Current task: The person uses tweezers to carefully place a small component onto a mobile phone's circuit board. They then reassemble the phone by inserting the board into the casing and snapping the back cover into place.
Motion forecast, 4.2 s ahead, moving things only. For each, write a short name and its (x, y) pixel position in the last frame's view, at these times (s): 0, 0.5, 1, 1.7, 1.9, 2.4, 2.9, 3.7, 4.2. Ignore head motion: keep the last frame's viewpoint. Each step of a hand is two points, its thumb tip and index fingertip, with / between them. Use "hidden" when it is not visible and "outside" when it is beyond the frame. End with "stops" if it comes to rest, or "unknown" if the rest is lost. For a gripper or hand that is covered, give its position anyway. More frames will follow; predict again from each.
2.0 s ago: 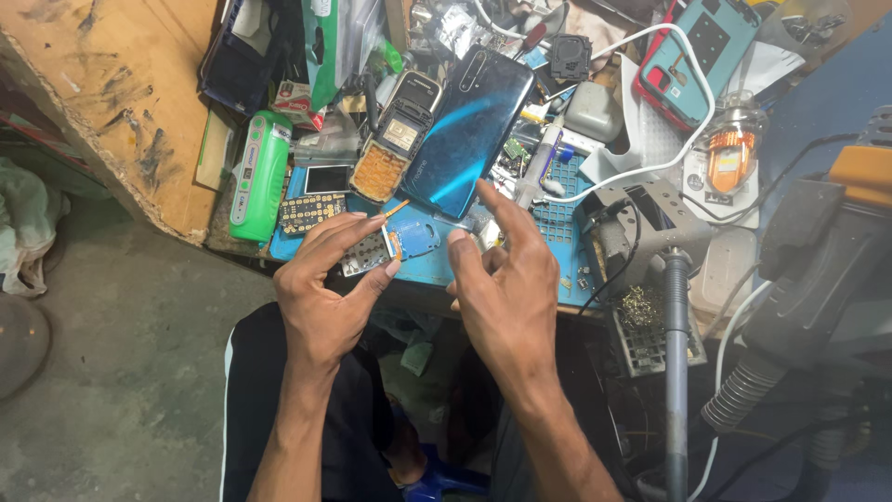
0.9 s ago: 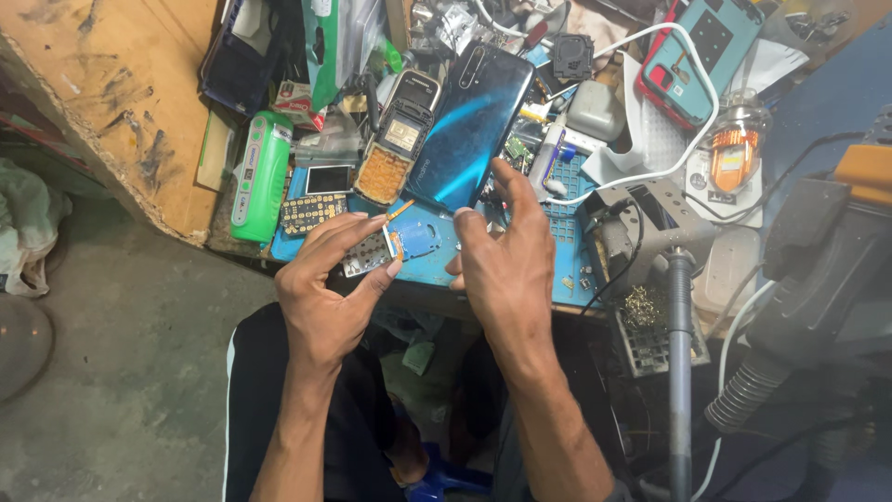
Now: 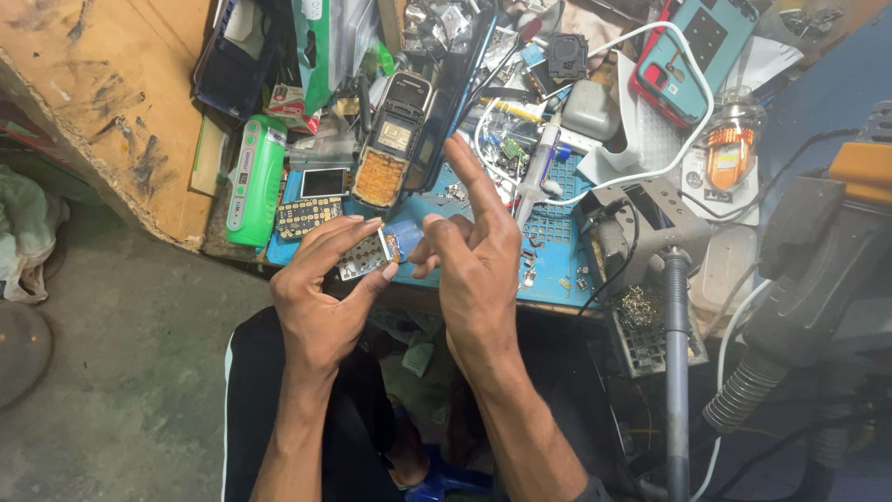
blue smartphone: (460, 105) (454, 96) (459, 124) stops
metal tweezers: hidden hidden hidden (505, 259) (505, 259) (511, 269) (509, 297) (520, 309) (501, 290)
right hand: (432, 223)/(454, 144) (417, 227)/(443, 142) (446, 227)/(478, 169) (491, 300)/(500, 257) (483, 292)/(489, 268) (509, 300)/(501, 275) (484, 328)/(494, 314) (486, 289)/(493, 275) (467, 279)/(464, 264)

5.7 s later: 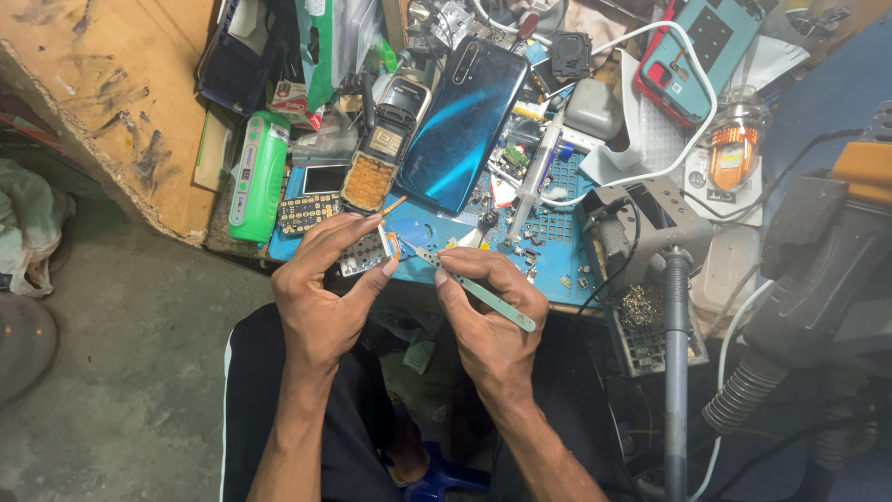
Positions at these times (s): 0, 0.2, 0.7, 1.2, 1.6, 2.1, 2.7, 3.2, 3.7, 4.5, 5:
metal tweezers: (471, 284) (471, 287) (460, 294) (457, 297) (456, 299) (454, 302) (456, 299) (454, 300) (457, 303) (461, 310) (470, 312)
right hand: (442, 280)/(444, 263) (441, 279)/(441, 263) (432, 284)/(432, 272) (432, 290)/(432, 277) (431, 294)/(429, 281) (431, 299)/(431, 285) (430, 296)/(432, 283) (430, 299)/(430, 287) (431, 300)/(431, 290) (436, 307)/(436, 297) (448, 312)/(446, 298)

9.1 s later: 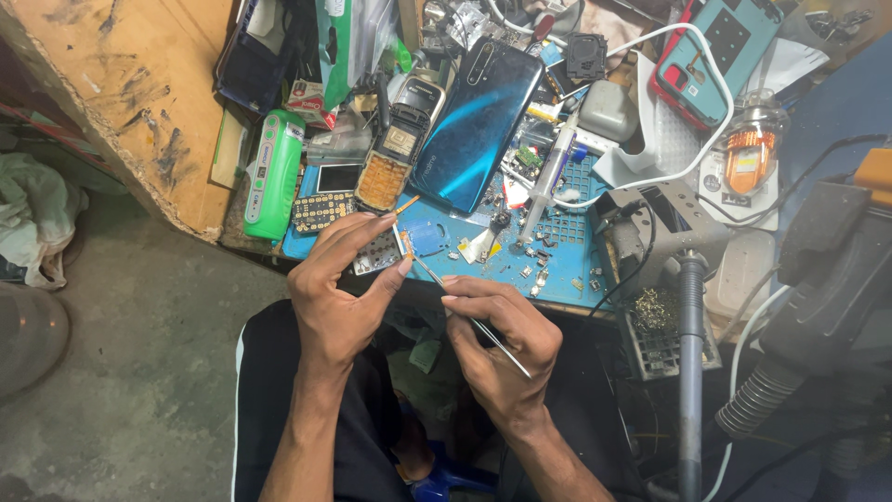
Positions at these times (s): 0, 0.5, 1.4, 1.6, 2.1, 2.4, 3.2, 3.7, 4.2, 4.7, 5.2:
metal tweezers: (471, 317) (472, 317) (466, 308) (464, 303) (464, 294) (463, 294) (470, 312) (472, 318) (467, 310) (465, 310) (460, 301)
right hand: (448, 313)/(449, 303) (449, 314)/(450, 302) (444, 308)/(444, 292) (442, 300)/(443, 287) (441, 291)/(441, 277) (440, 291)/(440, 278) (446, 310)/(446, 295) (448, 314)/(449, 301) (445, 309)/(445, 293) (445, 306)/(443, 293) (438, 296)/(438, 283)

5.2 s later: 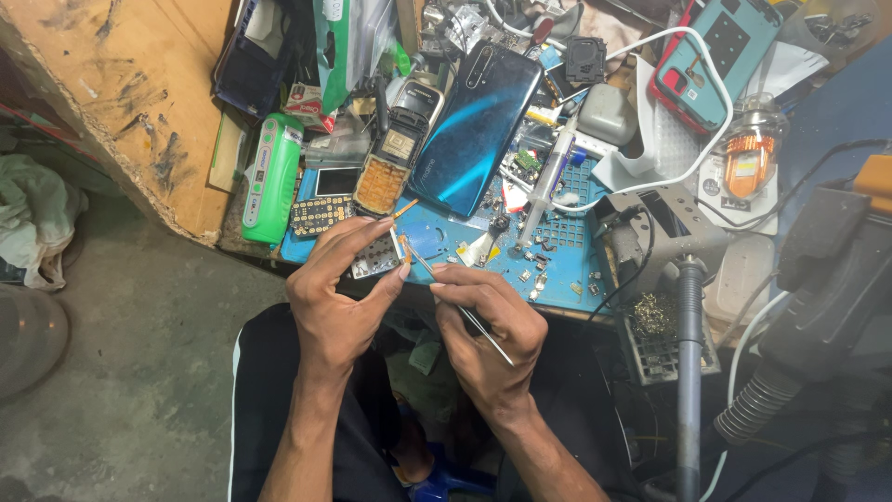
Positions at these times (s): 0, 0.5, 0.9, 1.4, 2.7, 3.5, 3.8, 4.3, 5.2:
metal tweezers: (460, 305) (459, 303) (459, 306) (461, 307) (469, 323) stops
right hand: (437, 300)/(437, 287) (435, 296)/(435, 286) (435, 300)/(435, 287) (437, 301)/(437, 288) (446, 321)/(447, 310) (450, 316)/(451, 307) (449, 323)/(449, 309) stops

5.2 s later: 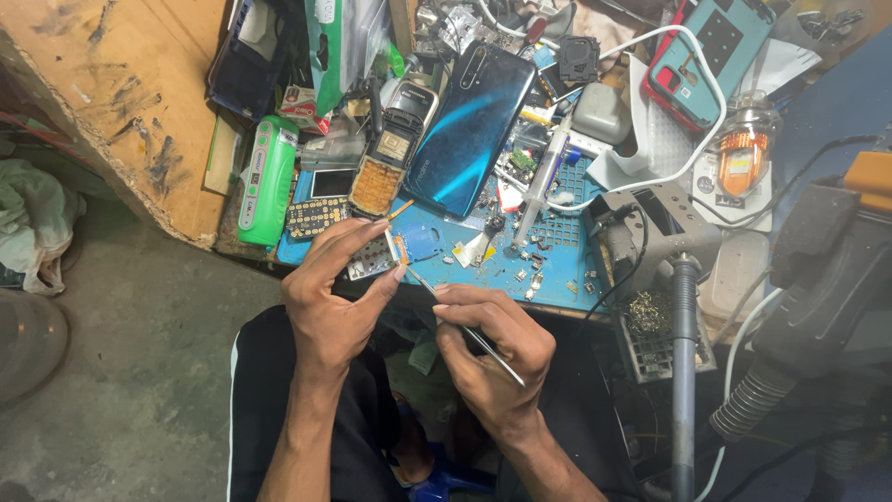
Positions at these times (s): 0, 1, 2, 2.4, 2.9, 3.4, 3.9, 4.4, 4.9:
metal tweezers: (466, 326) (463, 325) (465, 324) (459, 315) (456, 307) (457, 307) (461, 314) (466, 326) (466, 320)
right hand: (442, 322)/(442, 311) (438, 322)/(440, 308) (442, 319)/(442, 307) (438, 314)/(435, 298) (432, 305)/(432, 292) (436, 303)/(433, 290) (438, 311)/(438, 298) (443, 323)/(443, 309) (443, 316)/(443, 304)

